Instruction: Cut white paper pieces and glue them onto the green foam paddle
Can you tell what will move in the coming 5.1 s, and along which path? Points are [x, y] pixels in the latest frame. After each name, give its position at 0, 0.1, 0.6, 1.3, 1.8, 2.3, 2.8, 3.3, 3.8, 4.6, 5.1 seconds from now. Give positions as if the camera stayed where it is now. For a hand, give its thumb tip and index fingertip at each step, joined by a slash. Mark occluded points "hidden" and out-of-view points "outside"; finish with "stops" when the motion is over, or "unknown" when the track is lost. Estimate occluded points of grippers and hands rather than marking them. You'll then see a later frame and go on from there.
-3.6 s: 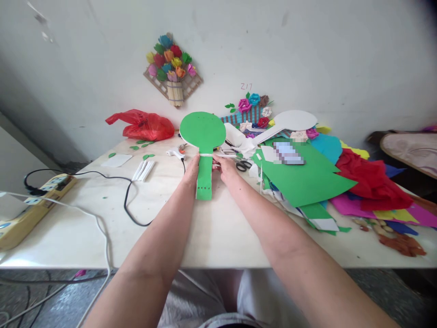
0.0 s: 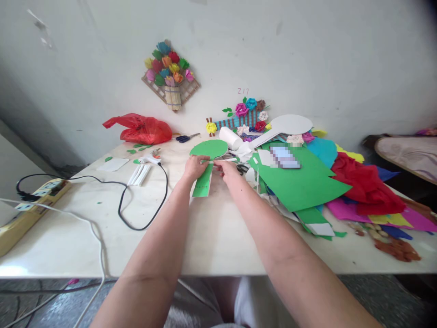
long white paper strip: [220, 161] [219, 161] [218, 158] [217, 155] [215, 153] [218, 154] [208, 148] [202, 146] [209, 148] [210, 152] [210, 153]
black-handled scissors: [240, 168] [240, 168] [238, 167] [235, 165] [233, 161] [230, 164] [223, 166] [225, 165] [216, 163] stops
left hand: [207, 162]/[209, 158] [206, 161]/[210, 158] [214, 161]/[210, 167] [212, 160]/[208, 164] [210, 160]/[208, 164] [214, 160]/[212, 163] [204, 154]/[203, 158] [199, 156]/[201, 158] [206, 156]/[204, 161] [208, 157]/[205, 163] [208, 160]/[205, 163]
right hand: [214, 162]/[217, 162] [214, 161]/[219, 162] [212, 161]/[215, 162] [233, 162]/[230, 160] [235, 168]/[237, 164] [232, 168]/[234, 162] [226, 167]/[228, 162] [221, 168]/[226, 169] [210, 166]/[218, 170] stops

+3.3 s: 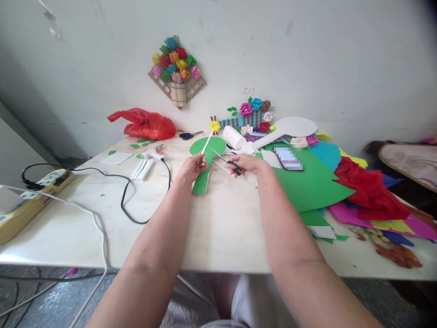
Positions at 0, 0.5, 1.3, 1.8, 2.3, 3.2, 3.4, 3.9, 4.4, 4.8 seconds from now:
green foam paddle: [207, 154] [207, 154] [207, 154] [207, 154] [207, 154] [207, 154] [207, 154] [205, 157] [201, 147] [202, 146]
long white paper strip: [206, 144] [213, 146] [214, 150] [214, 151] [208, 157] [204, 156] [205, 155] [206, 154] [201, 144] [201, 144]
short white paper strip: hidden hidden hidden hidden hidden [212, 163] [205, 164] [206, 170] [205, 165] [206, 163]
black-handled scissors: [229, 164] [220, 161] [218, 161] [220, 161] [231, 158] hidden hidden hidden [240, 173] [240, 173]
left hand: [202, 154]/[205, 155] [210, 154]/[207, 159] [211, 155]/[208, 160] [211, 158]/[208, 161] [209, 154]/[205, 158] [209, 159]/[204, 163] [200, 153]/[196, 158] [204, 161]/[199, 163] [203, 157]/[201, 158] [202, 156]/[203, 154]
right hand: [225, 167]/[229, 168] [214, 164]/[221, 168] [212, 162]/[219, 169] [213, 164]/[220, 169] [224, 161]/[231, 163] [209, 160]/[211, 163] [211, 163]/[213, 165] [208, 169]/[211, 169] [209, 165]/[212, 164] [210, 163]/[212, 163]

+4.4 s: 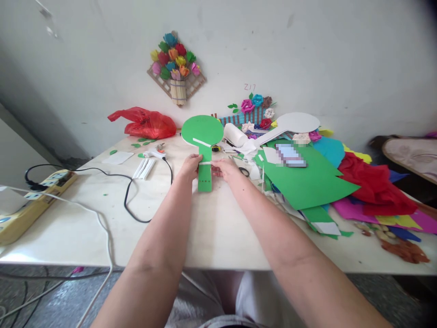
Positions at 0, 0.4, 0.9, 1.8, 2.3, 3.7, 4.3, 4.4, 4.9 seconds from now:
green foam paddle: [203, 144] [204, 143] [202, 140] [201, 139] [200, 139] [198, 137] [197, 135] stops
left hand: [204, 155]/[202, 156] [204, 154]/[204, 152] [202, 154]/[201, 149] [201, 153]/[201, 148] [201, 152]/[199, 148] [207, 159]/[200, 145] stops
right hand: [211, 163]/[214, 162] [211, 161]/[214, 161] [209, 162]/[209, 161] [209, 170]/[209, 169] [208, 170]/[209, 169] [206, 168]/[213, 165] stops

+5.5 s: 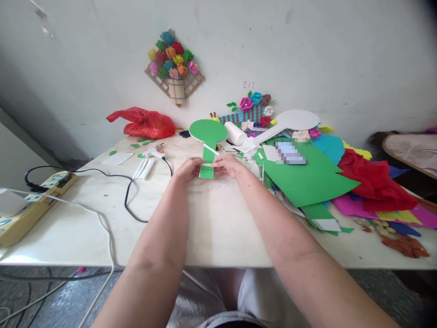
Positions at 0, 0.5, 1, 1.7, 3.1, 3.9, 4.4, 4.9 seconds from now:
green foam paddle: [209, 140] [205, 135] [204, 133] [204, 130] [204, 130] [212, 131] [207, 129] [199, 122]
long white paper strip: [212, 149] [209, 148] [208, 145] [208, 144] [208, 144] [228, 147] [227, 159] hidden
right hand: [211, 165]/[214, 163] [211, 164]/[214, 163] [211, 165]/[215, 163] [212, 165]/[216, 163] [211, 165]/[215, 162] [221, 155]/[221, 157] [225, 157]/[228, 161] [212, 158]/[213, 162]

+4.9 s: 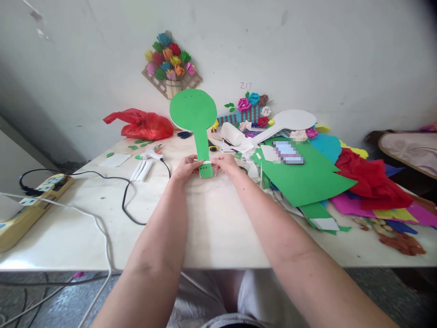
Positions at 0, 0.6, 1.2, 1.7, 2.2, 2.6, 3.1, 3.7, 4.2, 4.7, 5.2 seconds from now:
green foam paddle: [197, 123] [200, 127] [196, 128] [193, 129] [191, 131] [189, 131] [181, 128] stops
short white paper strip: [206, 162] [206, 164] [205, 162] [204, 161] [203, 161] [203, 159] [200, 156] stops
black-handled scissors: hidden [242, 169] [231, 162] [230, 161] [230, 159] [231, 156] [216, 161] [209, 160] stops
left hand: [205, 162]/[204, 159] [204, 158]/[205, 161] [206, 163]/[204, 161] [204, 161]/[204, 159] [203, 161]/[203, 159] [203, 160]/[202, 159] [200, 158]/[198, 156] stops
right hand: [211, 159]/[211, 163] [209, 161]/[213, 165] [232, 162]/[233, 158] [230, 167]/[231, 162] [232, 166]/[234, 161] [230, 165]/[232, 164] [209, 162]/[216, 167] [205, 169]/[212, 167] [203, 167]/[211, 167] stops

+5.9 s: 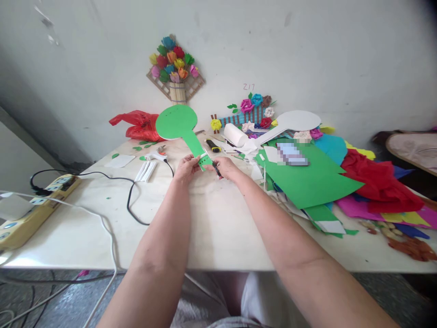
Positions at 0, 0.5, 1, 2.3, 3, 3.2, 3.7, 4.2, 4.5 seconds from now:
green foam paddle: [183, 130] [187, 124] [196, 120] [202, 146] stops
long white paper strip: hidden hidden hidden hidden [219, 163] [219, 155] [205, 157] stops
short white paper strip: [203, 156] [204, 158] [208, 160] [190, 157] [207, 156] [208, 159] [210, 164] [210, 165] [212, 167]
black-handled scissors: [212, 161] [226, 157] hidden [231, 163] [230, 171] stops
left hand: [202, 157]/[201, 156] [205, 159]/[204, 156] [208, 161]/[208, 157] [192, 156]/[192, 158] [206, 158]/[203, 157] [208, 160]/[205, 162] [213, 166]/[209, 168] [212, 163]/[208, 165] [210, 160]/[209, 163]
right hand: [205, 167]/[212, 170] [219, 164]/[226, 164] unknown

